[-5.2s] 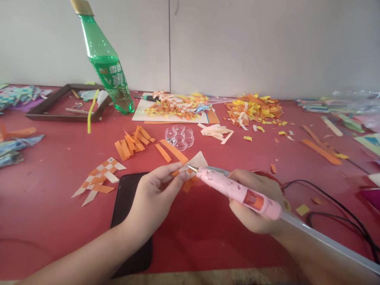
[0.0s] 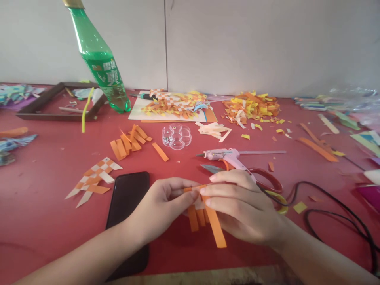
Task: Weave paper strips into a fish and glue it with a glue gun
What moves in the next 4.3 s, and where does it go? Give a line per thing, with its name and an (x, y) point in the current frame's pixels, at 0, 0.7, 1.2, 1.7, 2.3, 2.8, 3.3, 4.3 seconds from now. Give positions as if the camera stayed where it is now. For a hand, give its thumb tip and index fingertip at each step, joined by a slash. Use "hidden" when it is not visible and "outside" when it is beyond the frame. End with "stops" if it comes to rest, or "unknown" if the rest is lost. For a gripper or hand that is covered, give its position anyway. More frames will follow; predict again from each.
orange and cream woven paper piece: (202, 205) (200, 202) (197, 195) (198, 191) (202, 188) (205, 191) (204, 190) (202, 200)
left hand: (202, 190)/(208, 187) (200, 185)/(206, 184) (196, 184)/(195, 181) (196, 184)/(195, 182) (198, 187)/(194, 186) (200, 192)/(196, 194) (200, 188)/(193, 191) (204, 200)/(201, 206)
right hand: (213, 206)/(207, 206) (214, 209)/(202, 202) (225, 211)/(201, 197) (221, 202)/(221, 178) (220, 189)/(218, 189) (217, 192)/(217, 195) (217, 190)/(218, 197) (210, 201)/(213, 203)

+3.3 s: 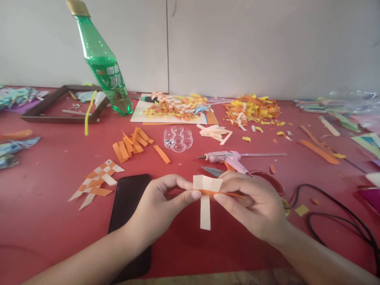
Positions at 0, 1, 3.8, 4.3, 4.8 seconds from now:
orange and cream woven paper piece: (206, 192) (205, 203) (188, 171) stops
pink hot glue gun: (227, 159) (227, 159) hidden hidden (258, 176)
left hand: (202, 191)/(195, 193) (207, 202)/(203, 209) (183, 178)/(174, 164) (183, 178)/(181, 173) (185, 175)/(178, 166)
right hand: (219, 192)/(220, 200) (212, 204)/(216, 206) unknown

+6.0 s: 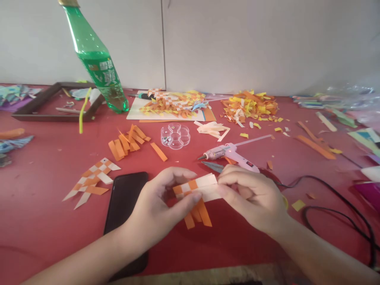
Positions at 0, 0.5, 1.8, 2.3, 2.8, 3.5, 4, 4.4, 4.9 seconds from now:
orange and cream woven paper piece: (195, 194) (195, 199) (187, 173) (183, 167) (172, 160) (176, 164) (178, 168) (179, 171) (181, 173)
pink hot glue gun: (227, 153) (227, 153) (236, 140) stops
scissors with yellow and red handles: (243, 177) (243, 177) (243, 177) (243, 177) (222, 177) (220, 179) (221, 181) (222, 183) (224, 185)
left hand: (197, 192)/(191, 180) (202, 198)/(194, 185) (185, 172)/(181, 169) (180, 167)/(173, 170) (170, 159)/(167, 161) (175, 163)/(174, 167) (179, 167)/(177, 171) (180, 169)/(179, 172) (180, 170)/(181, 173)
right hand: (218, 184)/(220, 194) (208, 195)/(205, 194) (247, 145)/(248, 147) (266, 188)/(257, 180) (223, 189)/(232, 174) (226, 186)/(235, 176) (224, 194)/(235, 179) (225, 200)/(236, 186) (225, 203)/(239, 191)

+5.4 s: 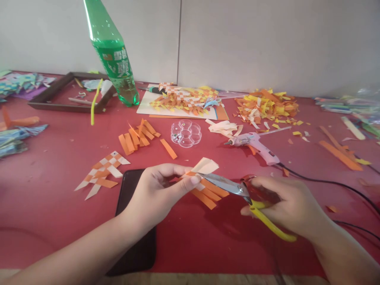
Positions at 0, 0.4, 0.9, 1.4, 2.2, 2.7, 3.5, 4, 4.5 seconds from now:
orange and cream woven paper piece: (201, 182) (202, 183) (198, 176) (183, 160) (188, 162) (189, 163) (190, 165) stops
scissors with yellow and red handles: (242, 190) (244, 190) (247, 186) (251, 184) (242, 187) (242, 186) (244, 188) stops
left hand: (199, 177)/(196, 177) (200, 177)/(197, 179) (192, 167)/(187, 171) (188, 162)/(175, 170) (193, 168)/(188, 178) (194, 168)/(186, 172) (197, 170)/(188, 174) (199, 171)/(187, 176) (198, 172)/(186, 177)

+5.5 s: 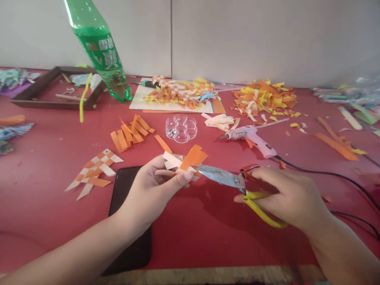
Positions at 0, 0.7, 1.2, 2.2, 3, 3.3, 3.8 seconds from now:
orange and cream woven paper piece: (185, 164) (183, 162) (182, 164) (202, 170) (236, 144) (235, 144) (232, 145)
scissors with yellow and red handles: (241, 182) (239, 176) (240, 168) (308, 195) stops
left hand: (193, 170)/(183, 173) (190, 166)/(180, 170) (183, 159)/(175, 161) (192, 167)/(189, 173) (194, 187)/(193, 162) (192, 182)/(192, 160) (214, 190)/(216, 165)
right hand: (238, 197)/(254, 180) (236, 190)/(253, 179) (240, 178)/(256, 174) (217, 178)/(229, 193) (245, 154)/(244, 170) (247, 156)/(245, 171) (244, 156)/(242, 171)

